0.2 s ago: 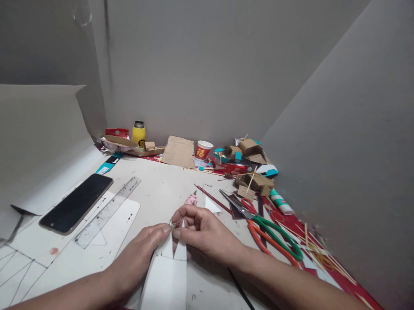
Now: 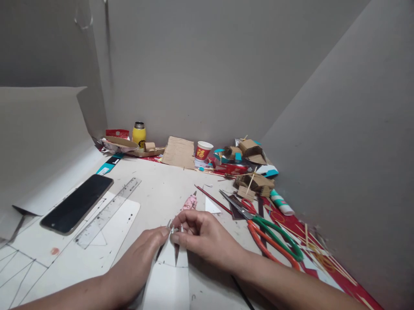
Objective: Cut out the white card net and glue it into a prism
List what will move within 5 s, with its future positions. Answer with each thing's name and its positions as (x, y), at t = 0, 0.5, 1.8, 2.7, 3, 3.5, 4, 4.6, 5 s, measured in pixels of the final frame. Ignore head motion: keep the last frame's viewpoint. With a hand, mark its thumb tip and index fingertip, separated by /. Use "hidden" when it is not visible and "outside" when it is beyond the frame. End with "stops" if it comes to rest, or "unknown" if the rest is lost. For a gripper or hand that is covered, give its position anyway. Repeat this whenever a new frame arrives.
white card net with pointed flaps: (168, 286) (172, 286) (175, 293) (173, 289) (174, 291) (173, 294) (178, 304) stops
left hand: (167, 233)/(179, 244) (173, 228)/(176, 233) (182, 255)/(182, 266) (176, 243)/(189, 241) (175, 241)/(188, 239) (177, 239)/(190, 243) (176, 239)/(186, 236) (180, 245)/(186, 265) (178, 248)/(183, 268)
right hand: (171, 238)/(173, 234) (175, 235)/(180, 237) (174, 247)/(175, 240) (178, 242)/(185, 256) (179, 247)/(183, 255) (178, 245)/(186, 255) (185, 256)/(183, 266) (183, 256)/(196, 262) (183, 253)/(196, 259)

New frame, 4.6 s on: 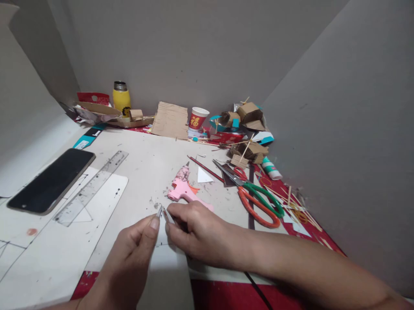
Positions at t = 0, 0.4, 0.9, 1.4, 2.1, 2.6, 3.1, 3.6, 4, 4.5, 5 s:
white card net with pointed flaps: (167, 274) (165, 272) (164, 274) (161, 253) (158, 260) (158, 258) (158, 258) (160, 261) (163, 267) (158, 264) (158, 271)
left hand: (167, 218)/(175, 234) (166, 220)/(172, 238) (170, 228)/(181, 224) (160, 216)/(169, 219) (153, 222)/(166, 221) (153, 221)/(162, 226) (160, 211)/(167, 214) (161, 214)/(175, 214) (161, 225)/(172, 231) (163, 217)/(172, 226) (168, 222)/(175, 241)
right hand: (172, 227)/(185, 232) (172, 224)/(185, 229) (171, 222)/(180, 228) (174, 205)/(183, 212) (173, 209)/(180, 216) (174, 208)/(180, 215) (171, 207)/(177, 215) (171, 214)/(177, 221) (166, 225)/(174, 235) (167, 218)/(169, 217) (164, 218)/(165, 221)

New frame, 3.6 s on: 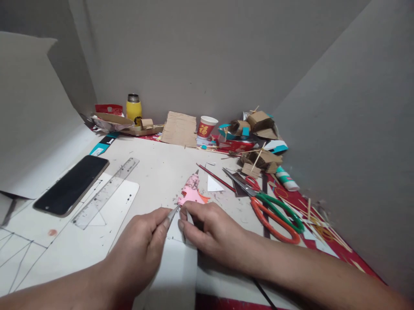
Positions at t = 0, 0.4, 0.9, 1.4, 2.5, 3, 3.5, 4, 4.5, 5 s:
white card net with pointed flaps: (172, 270) (176, 277) (171, 273) (171, 281) (159, 287) (160, 290) (156, 271) (166, 275) (169, 280) (170, 283)
left hand: (173, 222)/(186, 223) (173, 233)/(183, 240) (175, 225)/(184, 234) (181, 230)/(187, 250) (171, 210)/(199, 238) (179, 224)/(199, 245) (161, 207)/(175, 221) (171, 221)/(183, 224) (172, 228)/(188, 229) (172, 217)/(186, 206)
right hand: (182, 222)/(189, 230) (178, 234)/(187, 244) (178, 226)/(181, 225) (176, 226)/(177, 229) (174, 228)/(174, 239) (176, 224)/(179, 226) (177, 207)/(194, 227) (175, 225)/(190, 237) (179, 227)/(181, 239) (175, 228)/(175, 237)

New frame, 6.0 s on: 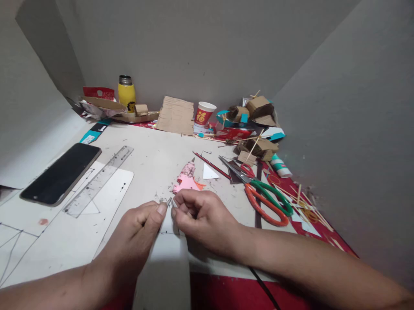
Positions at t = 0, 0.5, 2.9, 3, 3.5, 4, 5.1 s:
white card net with pointed flaps: (166, 267) (169, 260) outside outside (165, 305) (153, 242) (152, 248)
left hand: (168, 206)/(160, 235) (167, 215)/(175, 218) unknown
right hand: (174, 212)/(181, 220) (178, 207)/(184, 213) (198, 296)/outside (198, 282)/(218, 305) (180, 226)/(191, 236) (166, 193)/(172, 198) (165, 200)/(169, 206)

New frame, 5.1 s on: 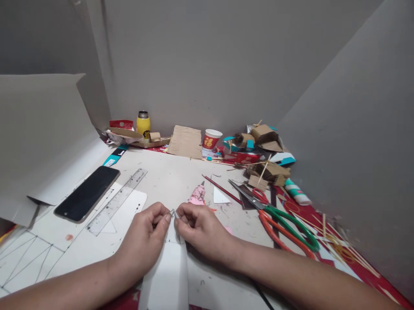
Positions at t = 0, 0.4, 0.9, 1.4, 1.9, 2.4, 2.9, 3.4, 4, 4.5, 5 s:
white card net with pointed flaps: (167, 271) (169, 274) (165, 274) (166, 274) (164, 277) (161, 283) (168, 276) (168, 280) (175, 281) (179, 284) (178, 281)
left hand: (172, 214)/(172, 226) (174, 219)/(170, 230) (175, 219)/(170, 229) (176, 217)/(169, 228) (174, 220)/(171, 229) (171, 221)/(175, 228) (172, 220)/(178, 227) (170, 221)/(165, 232) (173, 218)/(171, 226) (180, 223)/(183, 237) (173, 224)/(172, 238)

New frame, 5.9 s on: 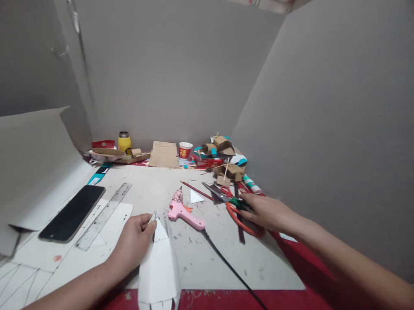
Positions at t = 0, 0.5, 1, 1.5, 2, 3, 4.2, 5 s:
white card net with pointed flaps: (159, 268) (158, 271) (158, 275) (154, 263) (155, 259) (155, 257) (155, 256) (162, 265)
pink hot glue gun: (180, 211) (177, 211) (193, 190) (180, 206) (181, 217) (177, 217) (187, 199) (171, 208)
right hand: (238, 208)/(237, 204) (195, 226)/(191, 202) (195, 202)/(189, 193) (175, 216)/(166, 210) (174, 231)/(174, 239) (172, 229)/(164, 227) (182, 210)/(179, 205) (171, 230)/(175, 240)

